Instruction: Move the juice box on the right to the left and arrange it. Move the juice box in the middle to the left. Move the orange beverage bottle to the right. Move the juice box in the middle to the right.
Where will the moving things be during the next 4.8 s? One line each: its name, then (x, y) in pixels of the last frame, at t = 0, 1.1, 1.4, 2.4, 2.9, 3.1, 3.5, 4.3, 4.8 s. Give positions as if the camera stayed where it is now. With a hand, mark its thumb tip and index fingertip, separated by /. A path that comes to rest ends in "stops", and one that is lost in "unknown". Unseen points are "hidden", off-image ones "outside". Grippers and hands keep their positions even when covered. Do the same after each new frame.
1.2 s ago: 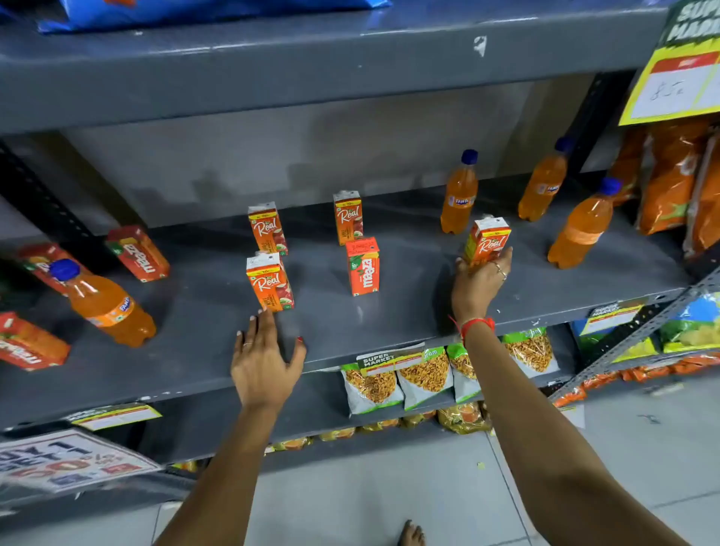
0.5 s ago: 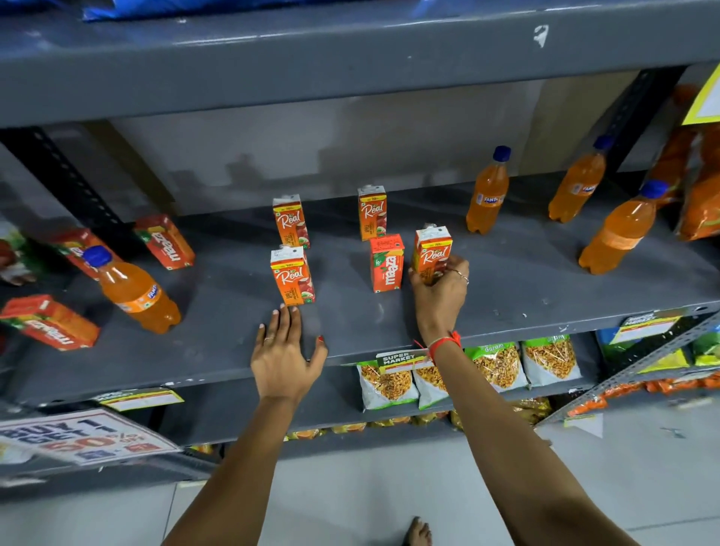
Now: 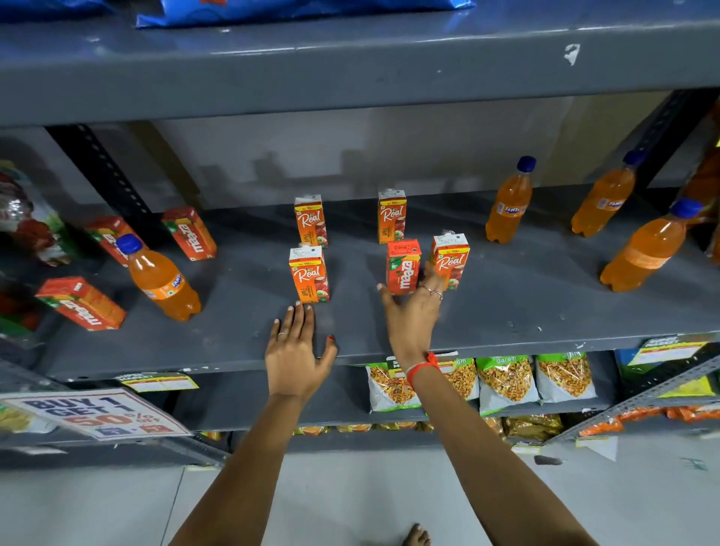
Real juice box: (449, 260) (449, 260) (449, 260) (449, 260) (449, 260) (449, 260) (449, 260) (442, 262) (402, 265)
red Maaza juice box: (403, 267) (234, 278) (225, 268) stops
orange soda bottle with blue cap: (161, 279) (161, 279) (161, 279) (256, 301) (461, 287) (515, 269) (534, 247) (530, 257) (530, 257)
left hand: (329, 339)/(307, 317) (163, 353)/(147, 325) (166, 352)/(150, 332) (188, 356)/(174, 336) (342, 347)/(319, 319) (342, 344)/(321, 324) (345, 339)/(325, 325) (344, 343)/(325, 324) (343, 346)/(326, 325)
right hand: (381, 283)/(423, 263) (214, 296)/(244, 279) (203, 285)/(237, 267) (230, 329)/(265, 295) (429, 298)/(473, 294) (486, 280)/(525, 278) (511, 261)/(546, 251) (438, 278)/(449, 254) (398, 279)/(408, 257)

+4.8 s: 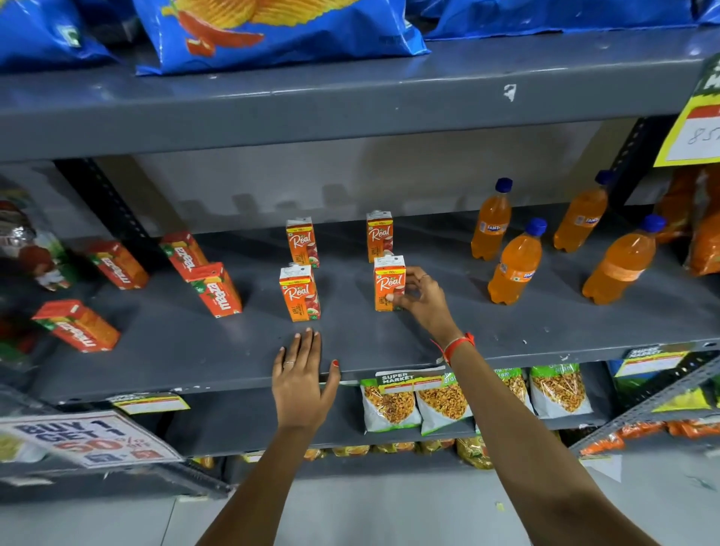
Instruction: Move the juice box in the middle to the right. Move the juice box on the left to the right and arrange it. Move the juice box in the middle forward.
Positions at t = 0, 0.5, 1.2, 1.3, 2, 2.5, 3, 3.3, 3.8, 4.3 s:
red Maaza juice box: (215, 289) (215, 289) (207, 291) (197, 296) (159, 308) (173, 309) stops
left hand: (332, 362)/(316, 343) (245, 367)/(230, 349) (173, 390)/(171, 360) (174, 391)/(171, 360) (126, 334)/(129, 314) (162, 311)/(176, 309) (150, 322)/(167, 316) (168, 349)/(172, 329) (364, 300)/(363, 289) (374, 287)/(382, 286)
right hand: (385, 296)/(395, 275) (331, 341)/(329, 324) (200, 301)/(212, 278) (189, 305)/(201, 282) (185, 287)/(190, 283) (180, 301)/(183, 300) (190, 314)/(201, 303) (289, 327)/(281, 320) (412, 281)/(415, 279) (408, 279)/(397, 276)

